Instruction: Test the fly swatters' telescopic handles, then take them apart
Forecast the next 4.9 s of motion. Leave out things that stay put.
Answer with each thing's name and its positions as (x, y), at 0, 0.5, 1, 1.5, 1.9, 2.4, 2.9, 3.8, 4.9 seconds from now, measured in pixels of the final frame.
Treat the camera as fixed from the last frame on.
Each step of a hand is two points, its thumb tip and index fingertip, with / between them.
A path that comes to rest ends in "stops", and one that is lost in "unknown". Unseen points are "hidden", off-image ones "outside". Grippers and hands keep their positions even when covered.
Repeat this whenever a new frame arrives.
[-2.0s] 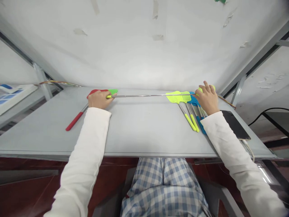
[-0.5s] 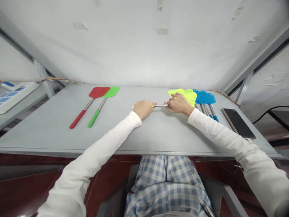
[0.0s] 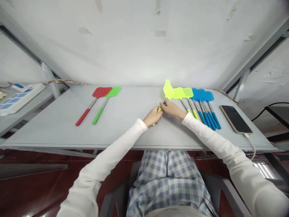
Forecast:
neon yellow fly swatter: (164, 101) (171, 102) (181, 102) stops
green fly swatter: (105, 103) (105, 103) (106, 103) (137, 101) (165, 101) (165, 103) (161, 98) (173, 103) (160, 92)
left hand: (163, 110)/(163, 113) (128, 110)/(127, 108) (106, 109)/(103, 106) (130, 111)/(130, 106) (151, 103)/(150, 102) (162, 104)/(158, 105) (149, 100)/(146, 101) (161, 106)/(158, 106) (119, 93)/(116, 96)
right hand: (161, 102)/(163, 108) (171, 104)/(173, 104) (184, 102)/(184, 97) (179, 99)/(180, 95) (167, 104)/(164, 101) (167, 104)/(168, 104) (175, 98)/(174, 98) (164, 105)/(166, 105) (183, 93)/(185, 94)

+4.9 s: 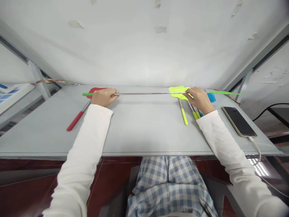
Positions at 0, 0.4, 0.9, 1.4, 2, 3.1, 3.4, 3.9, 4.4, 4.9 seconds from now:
green fly swatter: (160, 93) (153, 92) (157, 96) (189, 99) (144, 95) (155, 101) (153, 98) (163, 99) (168, 106) (168, 105)
left hand: (115, 94)/(112, 98) (112, 89)/(109, 92) (113, 89)/(110, 95) (141, 96)/(137, 101) (102, 83)/(101, 93) (131, 96)/(128, 99) (131, 94)/(127, 99) (120, 93)/(117, 98) (146, 99)/(142, 105) (155, 105)/(151, 107)
right hand: (185, 94)/(186, 95) (196, 92)/(195, 91) (197, 91)/(199, 98) (181, 95)/(182, 99) (185, 97)/(186, 92) (183, 100)/(183, 102) (183, 99)/(184, 102) (194, 98)/(195, 101) (173, 104)/(173, 107) (169, 102)/(170, 102)

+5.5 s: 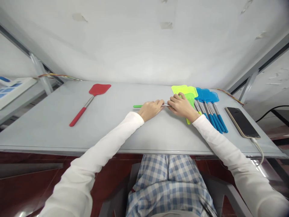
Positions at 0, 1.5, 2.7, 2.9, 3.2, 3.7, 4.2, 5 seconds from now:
green fly swatter: (167, 105) (180, 98) (177, 95) (172, 93) (165, 93) (164, 92) (146, 91) (173, 96)
left hand: (164, 107)/(160, 105) (160, 104)/(156, 102) (142, 99)/(138, 101) (131, 94)/(129, 97) (120, 93)/(118, 96) (115, 86)/(112, 90) (94, 80)/(95, 84) (129, 87)/(125, 89)
right hand: (168, 105)/(170, 105) (172, 98)/(174, 99) (191, 88)/(193, 96) (194, 87)/(195, 95) (194, 88)/(196, 95) (194, 89)/(195, 95) (195, 91)/(195, 88) (177, 97)/(181, 96)

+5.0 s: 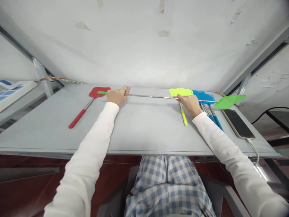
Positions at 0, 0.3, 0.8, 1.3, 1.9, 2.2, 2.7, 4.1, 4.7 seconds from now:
green fly swatter: (172, 98) (174, 100) (176, 98) (159, 96) (171, 101) (172, 103) (162, 98) (152, 97) (153, 98)
left hand: (129, 89)/(125, 92) (132, 93)/(128, 95) (131, 88)/(128, 91) (118, 86)/(117, 92) (149, 94)/(145, 98) (154, 97)/(149, 100) (140, 90)/(137, 94) (143, 94)/(138, 97) (144, 95)/(140, 98)
right hand: (175, 99)/(179, 99) (174, 102)/(179, 101) (177, 97)/(182, 100) (187, 93)/(192, 99) (171, 98)/(177, 103) (166, 100)/(172, 104) (174, 96)/(178, 100) (174, 92)/(179, 88) (175, 92)/(181, 87)

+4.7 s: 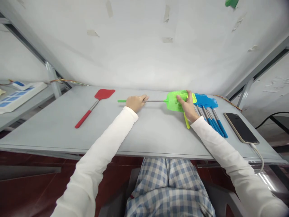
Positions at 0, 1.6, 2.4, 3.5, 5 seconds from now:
green fly swatter: (156, 101) (161, 102) (181, 101) (180, 109) (179, 109)
red fly swatter: (94, 105) (94, 105) (94, 105) (100, 107) (162, 107)
left hand: (147, 98)/(143, 101) (146, 102)/(143, 105) (169, 117)/(168, 113) (110, 97)/(115, 97) (161, 108)/(159, 107)
right hand: (178, 96)/(183, 91) (178, 95)/(181, 90) (174, 100)/(172, 104) (178, 109)/(180, 106) (168, 109)/(162, 105)

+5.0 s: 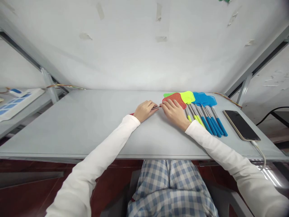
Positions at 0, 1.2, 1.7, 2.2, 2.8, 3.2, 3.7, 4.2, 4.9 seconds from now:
red fly swatter: (158, 107) (160, 109) (161, 101) (159, 100) (169, 107) (166, 106) (162, 103) (150, 99) (157, 102)
left hand: (158, 109)/(156, 108) (159, 110)/(155, 110) (147, 104)/(143, 105) (136, 102)/(132, 103) (147, 106)/(142, 105) (150, 108)/(147, 106) (142, 104)/(137, 108) (124, 98)/(120, 102) (130, 97)/(125, 103)
right hand: (165, 109)/(159, 105) (167, 108)/(164, 108) (179, 99)/(176, 100) (182, 98)/(182, 99) (171, 104)/(175, 106) (173, 102)/(177, 106) (181, 98)/(186, 105) (187, 99)/(190, 99) (186, 96)/(190, 103)

